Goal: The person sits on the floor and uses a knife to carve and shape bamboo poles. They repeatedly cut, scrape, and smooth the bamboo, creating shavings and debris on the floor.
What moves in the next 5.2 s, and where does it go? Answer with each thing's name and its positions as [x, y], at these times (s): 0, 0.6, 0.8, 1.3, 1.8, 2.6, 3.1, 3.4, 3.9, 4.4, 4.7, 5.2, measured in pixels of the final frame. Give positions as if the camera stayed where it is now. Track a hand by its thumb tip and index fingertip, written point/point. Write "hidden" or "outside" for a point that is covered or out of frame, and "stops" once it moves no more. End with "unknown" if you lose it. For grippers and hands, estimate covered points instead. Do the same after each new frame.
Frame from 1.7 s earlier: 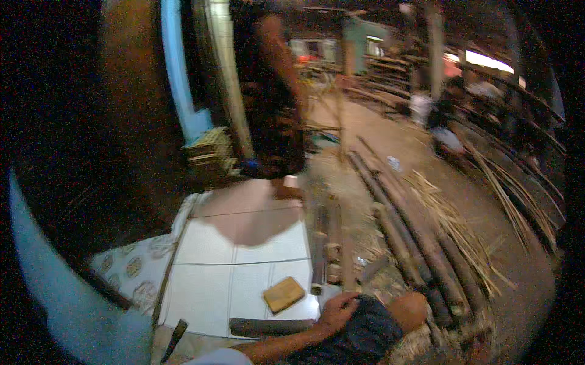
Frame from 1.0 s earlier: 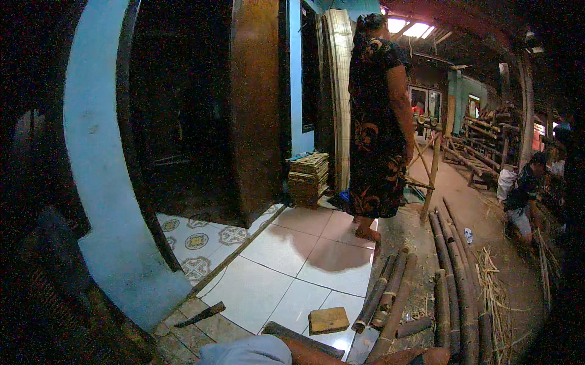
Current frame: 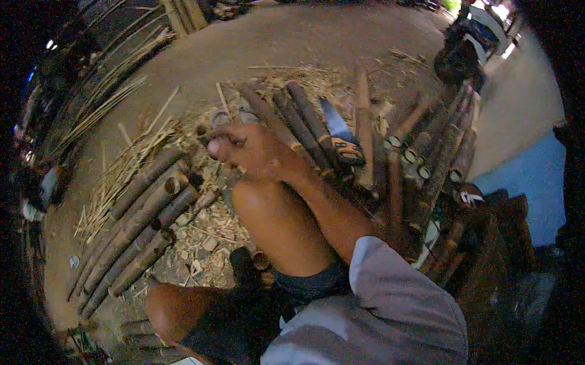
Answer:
thick light-brown bamboo pole: [364, 130] [366, 134] [367, 133] [366, 162] [356, 157] [343, 127] [212, 156] [236, 162] [252, 177] [244, 175] [246, 174] [240, 181]
carving knife with wooden handle: hidden [280, 180] [280, 180] [280, 180] [280, 180] [280, 180] [280, 180] [280, 180] [280, 180] [273, 186] [280, 187] [260, 177]
left hand: [178, 279]/[167, 275] [188, 261]/[178, 258] [189, 263]/[179, 260] [188, 276]/[177, 272] [189, 259]/[178, 253] unknown
right hand: [219, 151]/[220, 137] [360, 185]/[370, 177] [361, 190]/[370, 180] [370, 194]/[378, 187] [346, 183]/[354, 179] [345, 191]/[353, 180] [317, 166]/[302, 135] [291, 161]/[279, 135] [340, 247]/[349, 236] [295, 201]/[301, 183] [305, 213]/[312, 205] [289, 209]/[300, 200]

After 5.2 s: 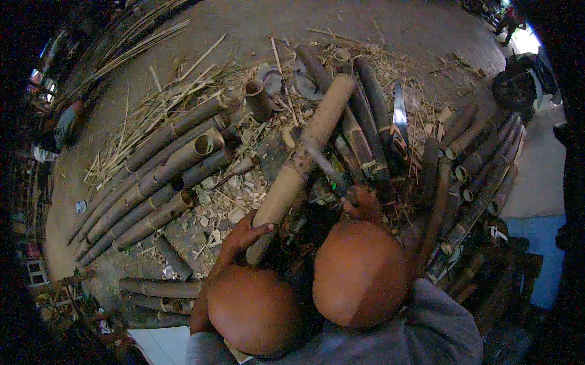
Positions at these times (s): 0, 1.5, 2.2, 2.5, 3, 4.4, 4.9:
carving knife with wooden handle: [331, 172] [309, 195] [303, 199] [306, 187] [302, 195] [325, 148] [328, 149]
left hand: [274, 227]/[264, 214] [277, 212]/[273, 214] [270, 210]/[275, 219] [270, 205]/[276, 218] [276, 209]/[271, 211] [276, 211]/[274, 214] [282, 218]/[270, 214]
right hand: [338, 201]/[350, 191] [324, 193]/[334, 178] [321, 192]/[335, 192] [315, 200]/[330, 195] [332, 189]/[339, 187] [321, 183]/[336, 182] [324, 179]/[337, 180]

